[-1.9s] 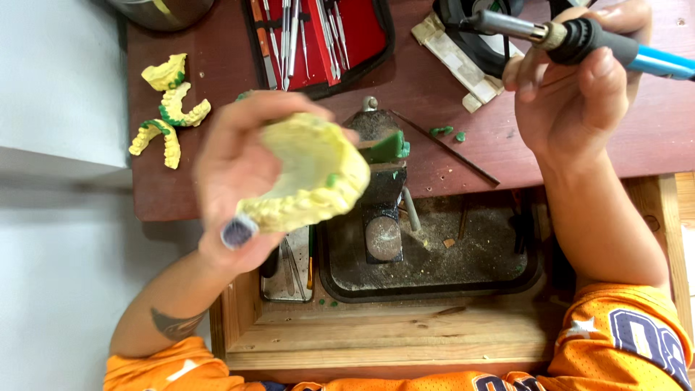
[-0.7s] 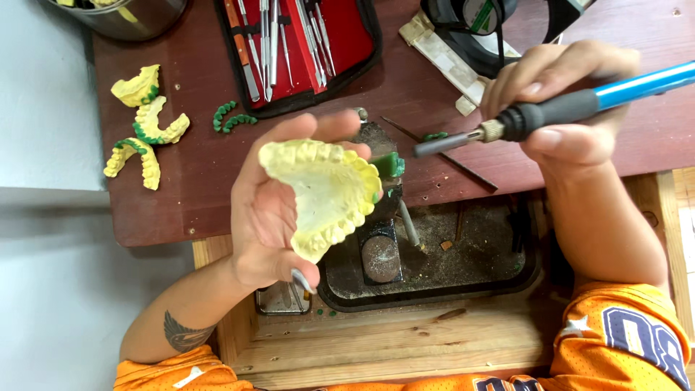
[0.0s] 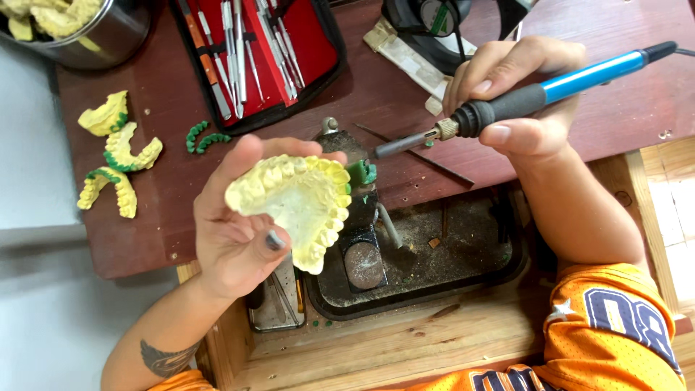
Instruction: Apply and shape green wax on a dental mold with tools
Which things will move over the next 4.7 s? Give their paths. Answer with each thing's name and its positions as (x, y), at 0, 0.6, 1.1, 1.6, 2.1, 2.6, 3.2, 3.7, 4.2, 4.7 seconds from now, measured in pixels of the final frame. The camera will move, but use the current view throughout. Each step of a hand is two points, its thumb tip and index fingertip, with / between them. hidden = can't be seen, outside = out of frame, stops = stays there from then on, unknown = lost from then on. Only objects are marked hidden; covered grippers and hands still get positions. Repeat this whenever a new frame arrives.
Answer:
yellow dental mold with a small green wax spot: (296, 206) (321, 240) (323, 243) (318, 241) (320, 247) (306, 231) (303, 253) (309, 254) (317, 252) (314, 250)
blue soldering iron with black grip: (527, 100) (526, 100) (523, 101) (521, 103) (513, 123) (489, 144) (493, 155) (475, 169) (481, 189) (480, 194)
left hand: (275, 238)/(250, 149) (298, 275)/(305, 211) (326, 277)/(302, 214) (317, 288)/(300, 202) (326, 284)/(306, 211) (303, 255)/(299, 194) (322, 279)/(296, 254) (315, 278)/(295, 291) (308, 284)/(303, 301) (307, 277)/(298, 300)
right hand: (490, 129)/(490, 91) (492, 135)/(490, 95) (494, 137)/(489, 95) (493, 137)/(488, 96) (497, 154)/(487, 105) (473, 181)/(463, 141) (487, 192)/(466, 153) (466, 200)/(446, 164) (467, 223)/(452, 182) (467, 228)/(451, 190)

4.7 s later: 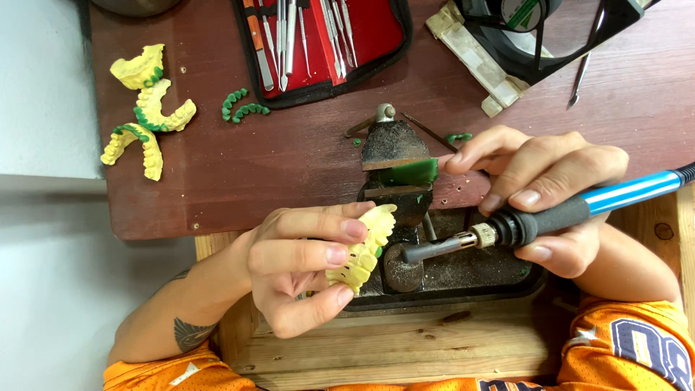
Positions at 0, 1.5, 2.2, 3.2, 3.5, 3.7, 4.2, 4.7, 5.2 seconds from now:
yellow dental mold with a small green wax spot: (361, 248) (363, 247) (359, 243) (360, 243) (360, 242) (360, 242) (360, 243) (360, 243) (342, 231)
blue soldering iron with black grip: (557, 215) (553, 189) (554, 185) (547, 184) (546, 184) (547, 184) (547, 182) (547, 182) (554, 172)
left hand: (348, 275)/(340, 299) (375, 282)/(331, 235) (369, 277)/(324, 229) (368, 275)/(338, 228) (369, 278)/(338, 228) (367, 278)/(337, 230) (369, 277)/(336, 231) (367, 275)/(336, 231) (340, 263)/(326, 201)
right hand: (533, 249)/(523, 205) (527, 220)/(528, 174) (525, 215)/(524, 175) (515, 213)/(520, 172) (515, 213)/(520, 172) (517, 213)/(519, 173) (517, 213)/(520, 173) (517, 211)/(520, 171) (528, 202)/(531, 159)

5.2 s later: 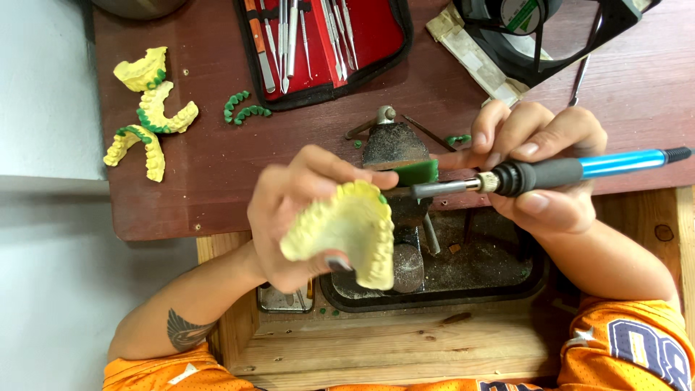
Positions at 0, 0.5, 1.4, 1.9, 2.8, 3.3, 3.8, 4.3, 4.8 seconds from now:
yellow dental mold with a small green wax spot: (344, 231) (336, 220) (341, 191) (345, 193) (352, 194) (352, 194) (352, 195) (352, 201) (353, 203)
blue soldering iron with black grip: (554, 173) (546, 177) (619, 133) (612, 136) (603, 134) (603, 133) (604, 133) (567, 175) (547, 185)
left hand: (342, 264)/(328, 201) (324, 241)/(325, 177) (321, 188)/(342, 135) (325, 191)/(344, 133) (333, 190)/(353, 133) (335, 192)/(355, 134) (335, 192)/(355, 134) (330, 199)/(355, 137) (336, 197)/(356, 138)
right hand: (528, 203)/(531, 160) (518, 208)/(525, 163) (596, 161)/(605, 114) (586, 165)/(590, 119) (577, 160)/(584, 115) (580, 162)/(583, 116) (580, 163)/(583, 116) (547, 209)/(551, 164) (520, 216)/(523, 170)

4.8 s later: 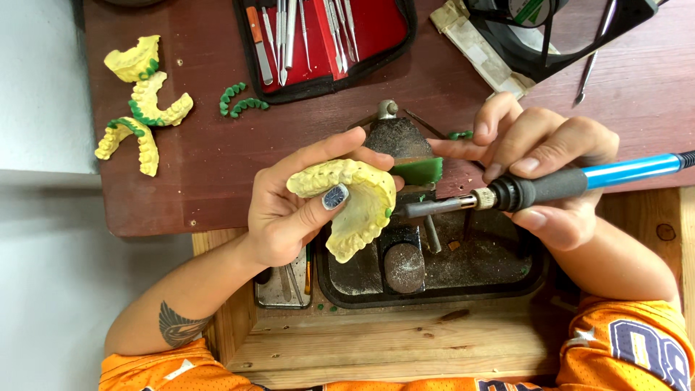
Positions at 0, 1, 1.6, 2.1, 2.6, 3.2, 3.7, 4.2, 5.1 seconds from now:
yellow dental mold with a small green wax spot: (353, 202) (353, 202) (354, 202) (354, 201) (353, 201) (353, 201) (352, 202) (337, 204) (346, 223)
blue soldering iron with black grip: (556, 186) (555, 186) (557, 182) (558, 182) (556, 181) (557, 181) (562, 179) (624, 128) (616, 128)
left hand: (335, 196)/(356, 134) (335, 196)/(356, 135) (335, 196)/(356, 135) (336, 195)/(358, 135) (333, 195)/(357, 133) (334, 197)/(358, 134) (335, 196)/(356, 134) (304, 195)/(329, 119) (318, 242)/(316, 150)
right hand: (527, 217)/(531, 170) (525, 216)/(529, 171) (525, 212)/(533, 168) (524, 212)/(532, 168) (523, 213)/(533, 167) (525, 211)/(533, 167) (530, 210)/(542, 162) (602, 154)/(610, 104) (592, 158)/(598, 107)

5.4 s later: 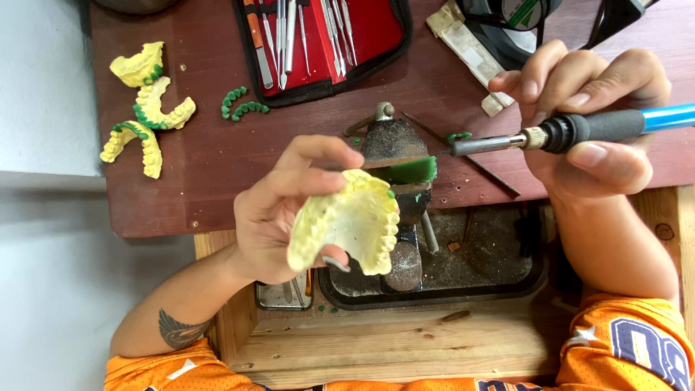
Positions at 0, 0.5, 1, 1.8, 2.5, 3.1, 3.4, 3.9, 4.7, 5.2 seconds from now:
yellow dental mold with a small green wax spot: (345, 220) (365, 249) (372, 256) (372, 256) (371, 255) (372, 256) (371, 256) (370, 256) (370, 256) (349, 241)
blue soldering iron with black grip: (605, 127) (578, 162) (557, 178) (555, 179) (558, 177) (558, 176) (558, 176) (557, 177) (555, 177) (574, 167)
left hand: (339, 256)/(340, 177) (365, 295)/(337, 214) (376, 300)/(339, 225) (374, 303)/(338, 221) (373, 302)/(339, 223) (373, 302)/(338, 223) (373, 302)/(338, 221) (372, 303)/(337, 224) (372, 305)/(337, 226) (344, 278)/(340, 195)
right hand: (583, 155)/(585, 107) (557, 194)/(568, 142) (531, 210)/(537, 165) (523, 211)/(532, 166) (532, 208)/(537, 164) (532, 207)/(536, 163) (532, 208)/(535, 164) (530, 209)/(533, 165) (531, 207)/(534, 164) (547, 197)/(550, 151)

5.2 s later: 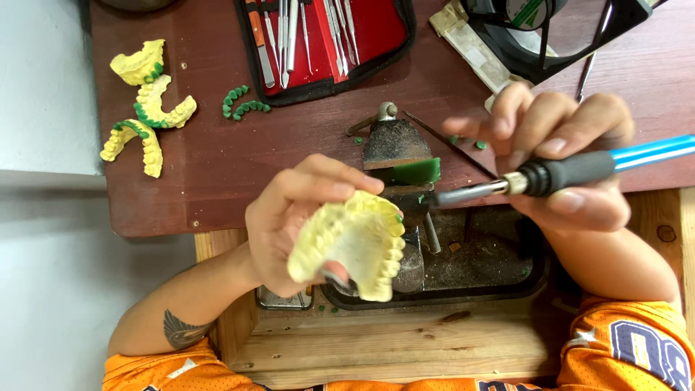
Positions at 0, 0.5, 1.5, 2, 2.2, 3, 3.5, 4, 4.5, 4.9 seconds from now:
yellow dental mold with a small green wax spot: (351, 242) (342, 219) (351, 247) (298, 191) (312, 201) (372, 266) (364, 265) (353, 263) stops
blue soldering iron with black grip: (579, 169) (609, 128) (605, 129) (603, 127) (604, 127) (592, 210) (576, 226) (572, 211) (568, 217) (566, 217)
left hand: (346, 280)/(342, 196) (313, 232)/(344, 151) (338, 264)/(341, 246) (255, 206)/(266, 137) (202, 248)/(274, 176) (367, 283)/(359, 269) (367, 283)/(361, 268) (337, 334)/(359, 216) (344, 338)/(360, 218) (347, 345)/(358, 221)
right hand: (551, 199)/(555, 153) (589, 156)/(588, 111) (584, 155)/(583, 110) (584, 155)/(581, 111) (582, 154)/(581, 109) (580, 241)/(572, 196) (543, 254)/(548, 217) (544, 243)/(551, 202) (537, 248)/(544, 204) (536, 251)/(545, 204)

